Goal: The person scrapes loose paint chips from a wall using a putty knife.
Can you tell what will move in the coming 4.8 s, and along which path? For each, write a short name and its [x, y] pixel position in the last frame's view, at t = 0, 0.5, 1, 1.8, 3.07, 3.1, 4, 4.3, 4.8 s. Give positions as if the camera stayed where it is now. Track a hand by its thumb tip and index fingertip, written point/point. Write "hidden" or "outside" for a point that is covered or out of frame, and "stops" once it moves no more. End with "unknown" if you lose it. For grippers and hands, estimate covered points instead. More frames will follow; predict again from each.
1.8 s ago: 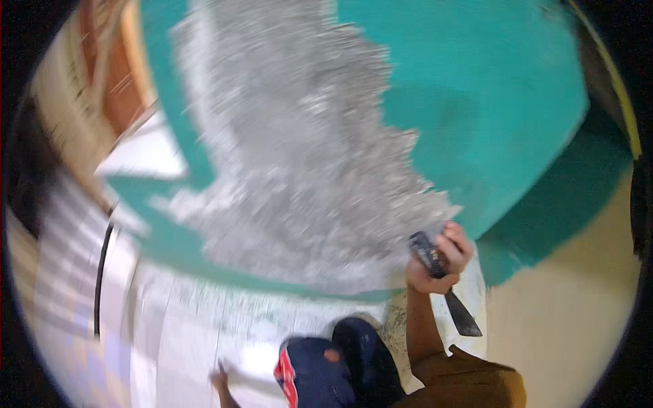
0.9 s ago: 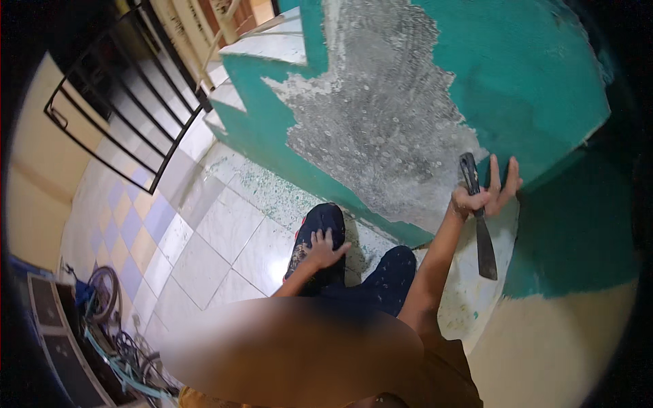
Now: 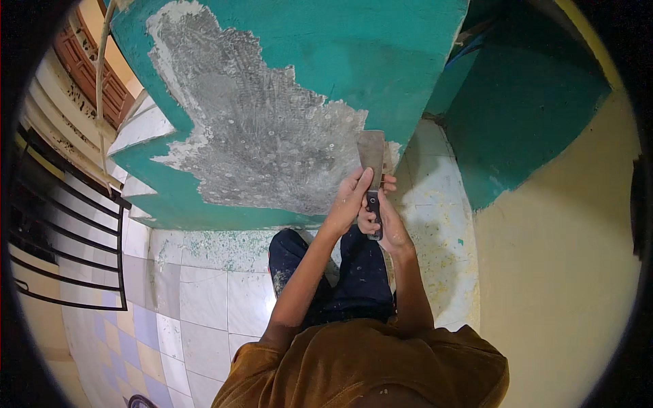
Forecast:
metal putty knife with black handle: [372, 182] [370, 194] [361, 186] [375, 137] [383, 183] [384, 183] [387, 183] [388, 189] [384, 182]
left hand: [371, 173]/[381, 176] [372, 179]/[381, 180] [366, 173]/[374, 178] [388, 117]/[394, 125] [392, 168]/[399, 185] [392, 168]/[398, 185] [397, 165]/[404, 179] [390, 171]/[403, 181] [390, 168]/[396, 180]
right hand: [381, 192]/[367, 206] [376, 208]/[364, 216] [368, 205]/[353, 215] [388, 166]/[365, 168] [380, 209]/[370, 203] [378, 208]/[369, 204] [388, 208]/[377, 217] [389, 214]/[380, 231] [383, 209]/[375, 225]

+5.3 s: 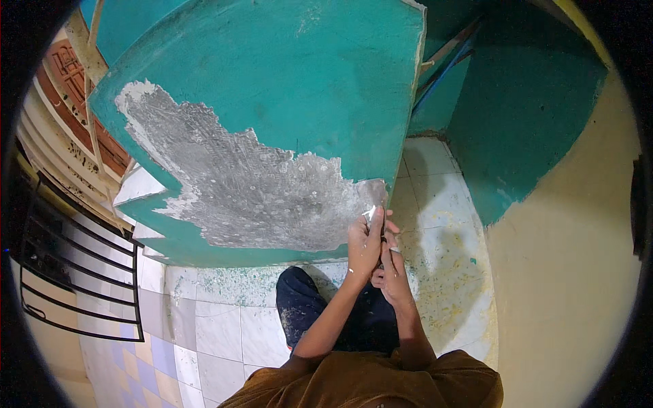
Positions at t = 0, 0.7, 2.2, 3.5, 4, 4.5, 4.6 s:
metal putty knife with black handle: [377, 217] [370, 228] [375, 200] [372, 216] [370, 208] [368, 219] [369, 210]
left hand: [381, 209]/[390, 213] [373, 220]/[380, 231] [381, 185]/[388, 209] [376, 204]/[386, 222] [378, 197]/[388, 215] [373, 204]/[381, 221] [373, 199]/[381, 217]
right hand: [384, 247]/[377, 261] [370, 259]/[366, 270] [373, 231]/[362, 245] [371, 246]/[360, 258] [371, 239]/[361, 259] stops

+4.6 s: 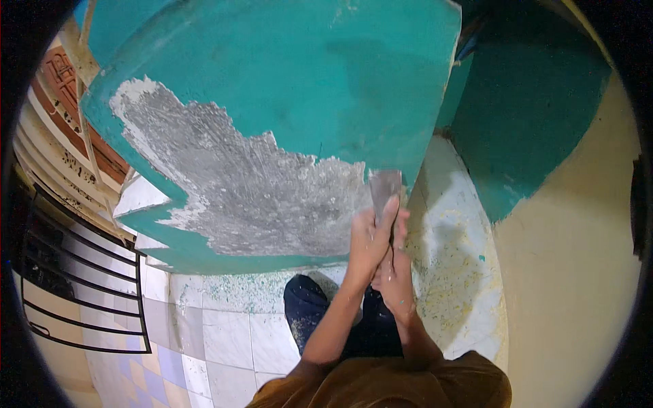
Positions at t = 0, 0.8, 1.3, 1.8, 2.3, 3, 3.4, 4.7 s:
metal putty knife with black handle: [388, 215] [384, 230] [396, 184] [384, 227] [381, 203] [376, 222] [356, 219] [351, 208]
left hand: [393, 205]/[401, 222] [390, 215]/[399, 232] [409, 164]/[418, 187] [392, 211]/[394, 233] [391, 176]/[391, 205] [378, 203]/[393, 222] [348, 193]/[366, 226] [347, 179]/[357, 214]
right hand: [386, 245]/[377, 264] [383, 260]/[372, 272] [396, 222]/[383, 228] [383, 259]/[383, 278] [374, 235]/[376, 259] [386, 251]/[385, 262] [363, 257]/[364, 272] [351, 248]/[353, 261]

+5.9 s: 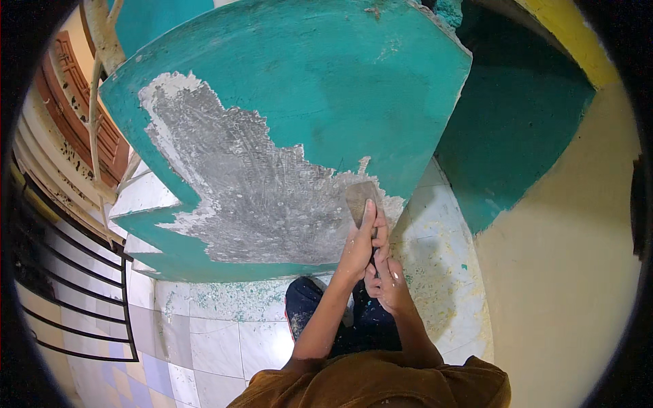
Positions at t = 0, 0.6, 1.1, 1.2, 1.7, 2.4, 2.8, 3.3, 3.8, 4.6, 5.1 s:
metal putty knife with black handle: [366, 224] [362, 221] [368, 201] [368, 199] [423, 214] [369, 225] [405, 169] [386, 233] [371, 233] [410, 221] [379, 232]
left hand: [370, 201]/[378, 227] [368, 196]/[374, 224] [379, 174]/[378, 203] [382, 166]/[380, 196] [446, 201]/[438, 204] [361, 196]/[377, 226] [403, 135]/[408, 176] [390, 210]/[398, 237] [373, 208]/[380, 232] [419, 198]/[423, 228] [383, 212]/[385, 236]
right hand: [378, 254]/[372, 270] [370, 251]/[367, 272] [369, 234]/[366, 252] [371, 230]/[368, 249] [431, 240]/[415, 245] [372, 260]/[370, 254] [395, 220]/[395, 210] [395, 261]/[390, 280] [375, 261]/[372, 280] [415, 250]/[409, 275] [385, 258]/[384, 278]

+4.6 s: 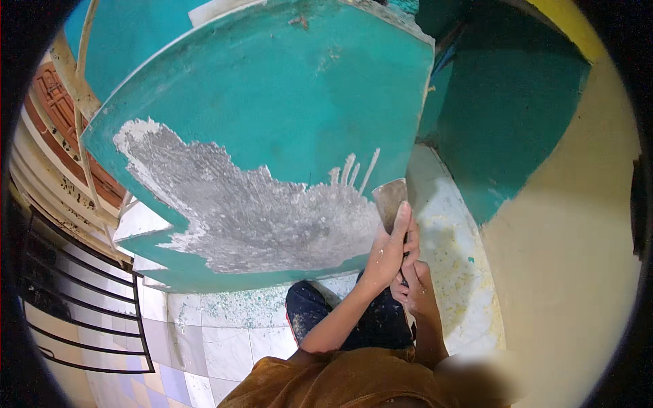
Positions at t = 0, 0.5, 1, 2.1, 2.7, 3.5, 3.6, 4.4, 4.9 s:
metal putty knife with black handle: [397, 226] [370, 238] [380, 214] [371, 241] [375, 227] [441, 185] [414, 225] [382, 240] [389, 235]
left hand: [403, 204]/[410, 233] [371, 217]/[375, 242] [387, 190]/[388, 216] [377, 221]/[380, 244] [386, 205]/[385, 226] [457, 153]/[453, 190] [422, 204]/[423, 235] [389, 217]/[391, 238] [393, 214]/[398, 232]
right hand: [405, 256]/[400, 280] [378, 263]/[380, 283] [383, 247]/[383, 266] [377, 268]/[375, 286] [378, 259]/[377, 274] [430, 230]/[426, 230] [418, 257]/[412, 272] [385, 265]/[385, 281] [390, 264]/[386, 266]

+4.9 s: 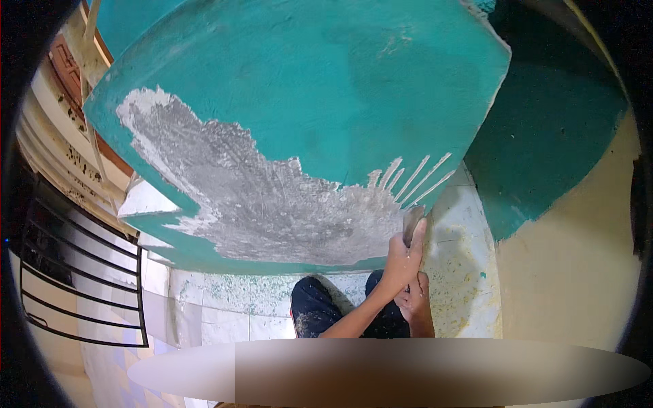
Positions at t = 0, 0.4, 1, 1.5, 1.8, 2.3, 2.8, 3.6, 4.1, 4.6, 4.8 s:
metal putty knife with black handle: [411, 243] [417, 235] [415, 264] [389, 248] [390, 244] [437, 224] [394, 246] [422, 206] [470, 241] [446, 337] [454, 348]
left hand: [421, 222]/[421, 241] [431, 212]/[426, 234] [425, 244]/[426, 262] [398, 232]/[399, 254] [401, 222]/[399, 246] [455, 203]/[448, 230] [404, 228]/[406, 249] [442, 181]/[434, 213] [488, 239]/[479, 248] [419, 174]/[408, 124] [433, 182]/[425, 135]
right hand: [407, 272]/[403, 274] [415, 257]/[407, 268] [418, 285]/[409, 297] [387, 275]/[382, 291] [387, 272]/[383, 288] [441, 256]/[423, 271] [399, 275]/[390, 299] [418, 239]/[408, 259] [451, 268]/[446, 275] [439, 339]/[438, 341] [450, 352]/[453, 350]

